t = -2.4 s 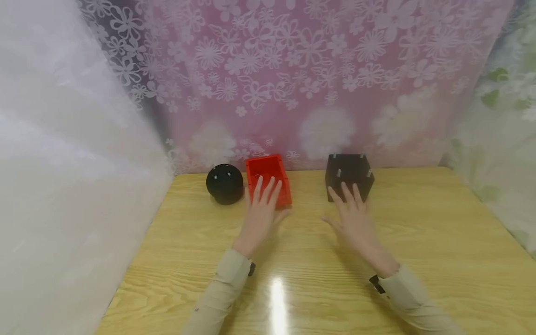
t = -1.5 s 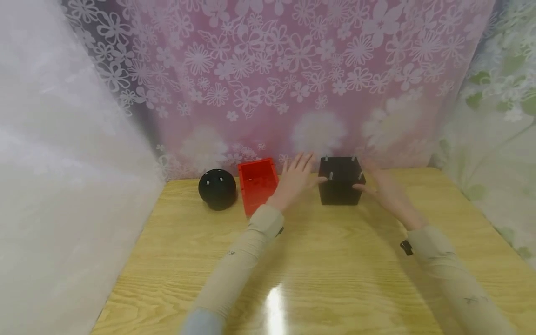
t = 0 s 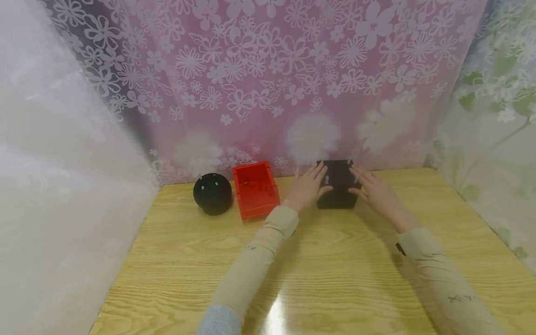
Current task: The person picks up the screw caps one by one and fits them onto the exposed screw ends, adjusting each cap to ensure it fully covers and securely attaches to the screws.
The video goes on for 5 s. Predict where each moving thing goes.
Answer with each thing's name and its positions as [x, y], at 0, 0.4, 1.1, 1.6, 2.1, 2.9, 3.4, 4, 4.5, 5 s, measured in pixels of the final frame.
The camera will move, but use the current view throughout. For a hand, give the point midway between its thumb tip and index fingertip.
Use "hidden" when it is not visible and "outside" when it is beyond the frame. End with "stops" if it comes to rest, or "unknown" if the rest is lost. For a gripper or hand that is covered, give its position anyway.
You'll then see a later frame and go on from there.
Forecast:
black square block with four screws: [337, 184] [336, 186] [334, 189] [333, 192] [331, 194] [328, 199] [325, 200] [322, 207] [319, 210] [316, 212]
right hand: [355, 180] [354, 182] [352, 186] [350, 188] [348, 191] [346, 196] [345, 197] [342, 205] [336, 207] [333, 209]

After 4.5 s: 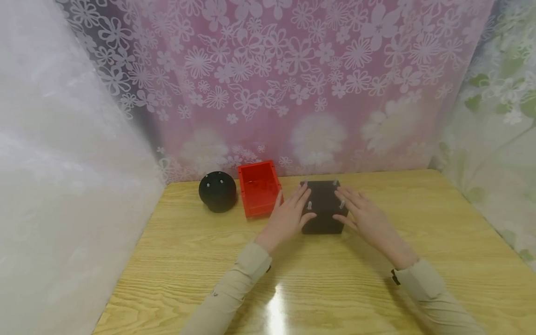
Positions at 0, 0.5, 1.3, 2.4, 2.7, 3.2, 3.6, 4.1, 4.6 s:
black square block with four screws: [322, 207] [320, 209] [312, 214] [304, 220] stops
right hand: [340, 204] [337, 206] [330, 212] [322, 219] unknown

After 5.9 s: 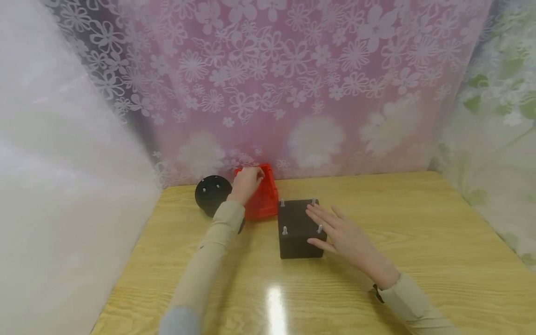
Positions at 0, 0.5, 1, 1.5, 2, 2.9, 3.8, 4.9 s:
small red screw cap: hidden hidden hidden hidden [264, 191] [267, 192] [279, 197] [282, 198]
left hand: [269, 177] [266, 186] [266, 185] [270, 188] [270, 188] [273, 189] [285, 194] [289, 194]

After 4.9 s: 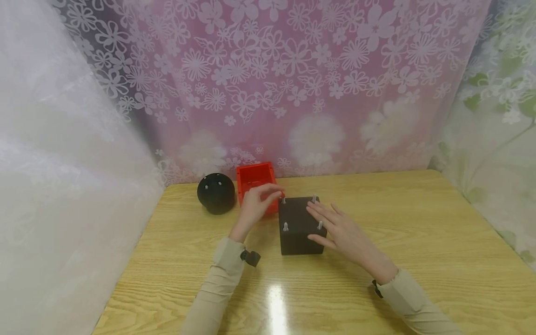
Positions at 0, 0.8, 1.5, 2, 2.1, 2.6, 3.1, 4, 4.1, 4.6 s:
left hand: [289, 191] [291, 195] [279, 188] [269, 179] [269, 175] [270, 168] [272, 180] [272, 184] stops

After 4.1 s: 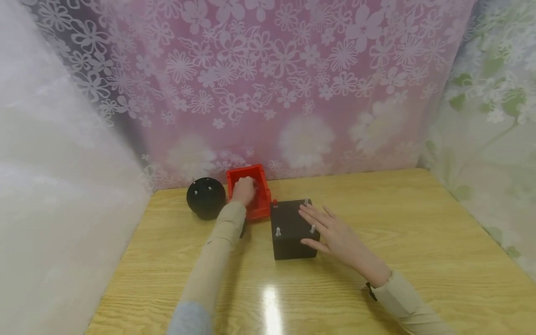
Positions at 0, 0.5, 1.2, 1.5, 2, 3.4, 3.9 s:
small red screw cap: hidden hidden [258, 192] [260, 191] [268, 187] [306, 196] [307, 199]
left hand: [263, 186] [263, 187] [265, 190] [267, 189] [275, 184] [313, 190] [314, 192]

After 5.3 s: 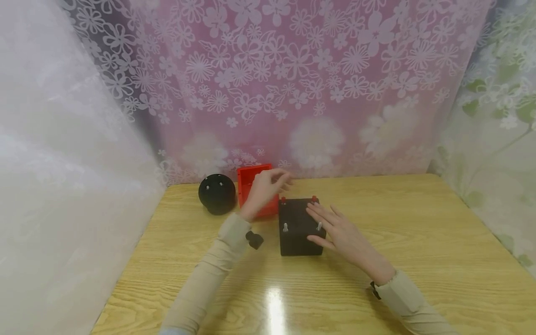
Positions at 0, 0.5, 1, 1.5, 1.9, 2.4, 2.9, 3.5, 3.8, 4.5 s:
small red screw cap: hidden hidden hidden hidden hidden hidden [270, 186] [271, 188] [272, 191] [275, 205]
left hand: [298, 176] [283, 171] [273, 175] [274, 189] [274, 193] [275, 187] [276, 185] [276, 186] [277, 189] [280, 204]

